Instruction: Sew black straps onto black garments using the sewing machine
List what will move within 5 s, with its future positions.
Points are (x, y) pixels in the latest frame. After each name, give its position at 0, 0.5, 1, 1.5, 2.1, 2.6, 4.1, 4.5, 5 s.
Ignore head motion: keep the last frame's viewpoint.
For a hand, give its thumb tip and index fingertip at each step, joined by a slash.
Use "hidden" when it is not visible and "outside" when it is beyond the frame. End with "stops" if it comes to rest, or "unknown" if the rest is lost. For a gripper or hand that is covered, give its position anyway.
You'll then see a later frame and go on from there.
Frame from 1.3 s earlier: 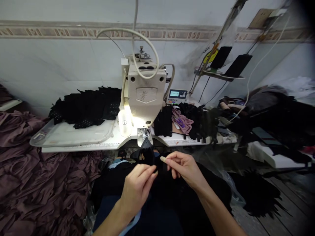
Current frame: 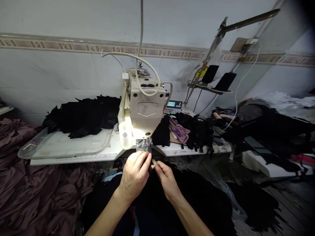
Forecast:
black garment: (149, 190) (149, 187) (141, 184) (142, 185) (149, 191) (153, 187) (147, 193) (159, 203) (155, 191)
black strap: (152, 165) (149, 162) (146, 164) (151, 161) (150, 153) (150, 148) (167, 181) (149, 182) (150, 157)
left hand: (144, 164)/(155, 154) (144, 161)/(149, 149) (138, 159)/(135, 154) (142, 159)/(139, 167) (146, 162)/(148, 169) (148, 165)/(150, 154) (130, 175)/(133, 167) (156, 198)/(157, 201) (147, 172)/(152, 163)
right hand: (154, 162)/(151, 170) (152, 157)/(150, 164) (156, 163)/(153, 169) (146, 168)/(151, 159) (151, 144)/(152, 145) (147, 136)/(147, 136) (168, 193)/(168, 186) (145, 183)/(149, 191) (148, 153)/(148, 158)

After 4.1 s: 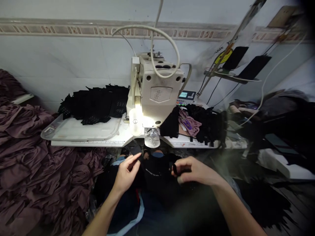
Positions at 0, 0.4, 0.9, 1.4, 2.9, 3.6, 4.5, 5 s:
black garment: (154, 178) (165, 188) (163, 177) (161, 176) (159, 175) (188, 192) hidden hidden
black garment: hidden hidden hidden hidden hidden hidden (195, 213) (167, 200)
black strap: (174, 170) (156, 169) (158, 145) (158, 142) (169, 160) hidden hidden hidden
left hand: (137, 160)/(141, 154) (163, 183)/(163, 186) (155, 159)/(161, 152) (158, 162)/(160, 151) (139, 176)/(140, 175) (159, 184)/(162, 174) (204, 203)/(196, 183) (160, 185)/(162, 188)
right hand: (175, 180)/(175, 174) (152, 169)/(156, 177) (156, 141)/(156, 146) (158, 149)/(153, 140) (176, 176)/(180, 179) (209, 182)/(211, 183) (197, 167)/(184, 173) (155, 180)/(153, 176)

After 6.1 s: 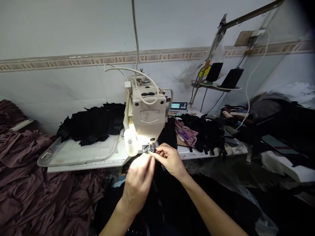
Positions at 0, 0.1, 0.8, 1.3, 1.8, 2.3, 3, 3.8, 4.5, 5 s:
black garment: (157, 193) (160, 196) (163, 200) (164, 200) (160, 199) (160, 193) (153, 193) (174, 214) (158, 209) (161, 198)
left hand: (149, 169)/(153, 160) (152, 173)/(158, 162) (156, 173)/(160, 163) (157, 174)/(159, 163) (158, 174)/(158, 161) (158, 169)/(159, 157) (145, 170)/(145, 172) (170, 192)/(172, 199) (155, 179)/(151, 184) (155, 175)/(157, 161)
right hand: (150, 152)/(154, 156) (152, 152)/(154, 155) (161, 155)/(154, 153) (153, 153)/(154, 156) (161, 161)/(159, 168) (165, 157)/(166, 166) (175, 173)/(181, 179) (174, 182)/(171, 180) (158, 171)/(160, 172) (155, 150)/(156, 151)

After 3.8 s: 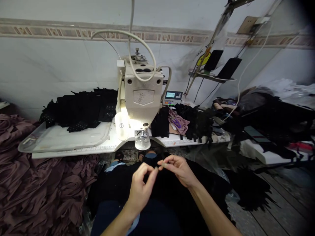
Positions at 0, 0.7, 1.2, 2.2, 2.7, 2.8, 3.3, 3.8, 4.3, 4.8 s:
black garment: (161, 191) (148, 188) (151, 179) (150, 175) (158, 171) (155, 169) (155, 169) (155, 169) (155, 169) (150, 171)
black strap: hidden hidden hidden hidden hidden hidden (181, 109) (186, 138) (165, 176) (151, 165)
left hand: (160, 173)/(161, 179) (146, 162)/(142, 167) (146, 159)/(149, 146) (132, 164)/(133, 168) unknown
right hand: (164, 164)/(161, 163) (150, 155)/(151, 156) (147, 136)/(149, 137) (168, 168)/(172, 177) (180, 160)/(181, 165) (186, 132)/(185, 136) (177, 109)/(182, 110) (185, 147)/(181, 137) (161, 164)/(165, 167) (149, 185)/(153, 186)

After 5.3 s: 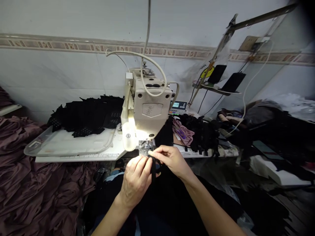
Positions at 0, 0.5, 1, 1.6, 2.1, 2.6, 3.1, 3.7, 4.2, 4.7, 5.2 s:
black garment: (153, 191) (151, 191) (151, 192) (150, 187) (146, 188) (153, 195) (157, 192) (158, 192) (155, 186) (150, 199) (152, 209)
black strap: (154, 167) (156, 164) (152, 162) (146, 165) (152, 161) (152, 162) (153, 152) (152, 151) (163, 155) hidden hidden
left hand: (149, 168)/(152, 159) (148, 165)/(156, 157) (147, 162)/(153, 153) (139, 164)/(141, 151) (145, 159)/(142, 167) (151, 171)/(155, 171) (150, 169)/(155, 159) (150, 168)/(152, 154) (128, 199)/(124, 204) (124, 184)/(125, 188) (141, 193)/(145, 193)
right hand: (150, 153)/(151, 157) (158, 159)/(152, 164) (154, 158)/(151, 167) (161, 159)/(159, 164) (147, 170)/(155, 173) (155, 155)/(155, 156) (151, 139)/(151, 139) (151, 136)/(152, 138) (165, 167)/(169, 168) (180, 195)/(181, 189) (147, 180)/(146, 183)

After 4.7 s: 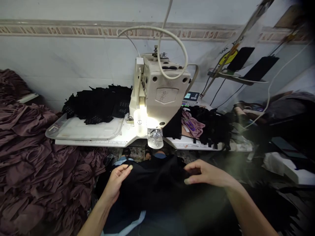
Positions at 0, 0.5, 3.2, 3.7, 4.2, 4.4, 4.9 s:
black garment: (157, 182) (161, 190) (185, 168) (185, 168) (184, 172) (176, 176) (165, 177)
black strap: hidden hidden (189, 193) (180, 172) (166, 178) (163, 178) (166, 159)
left hand: (133, 168)/(133, 171) (150, 176)/(153, 176) unknown
right hand: (186, 181)/(188, 176) (155, 165)/(154, 168) (192, 193)/(186, 187) (179, 178)/(180, 175) (165, 209)/(166, 202) (160, 206)/(164, 208) (165, 150)/(164, 155)

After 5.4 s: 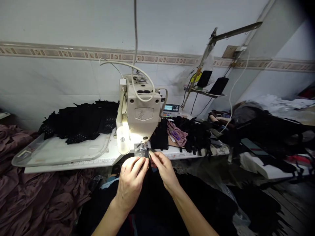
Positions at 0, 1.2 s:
left hand: (141, 168)/(150, 160) (138, 163)/(133, 160)
right hand: (151, 154)/(150, 159) (155, 167)/(154, 173)

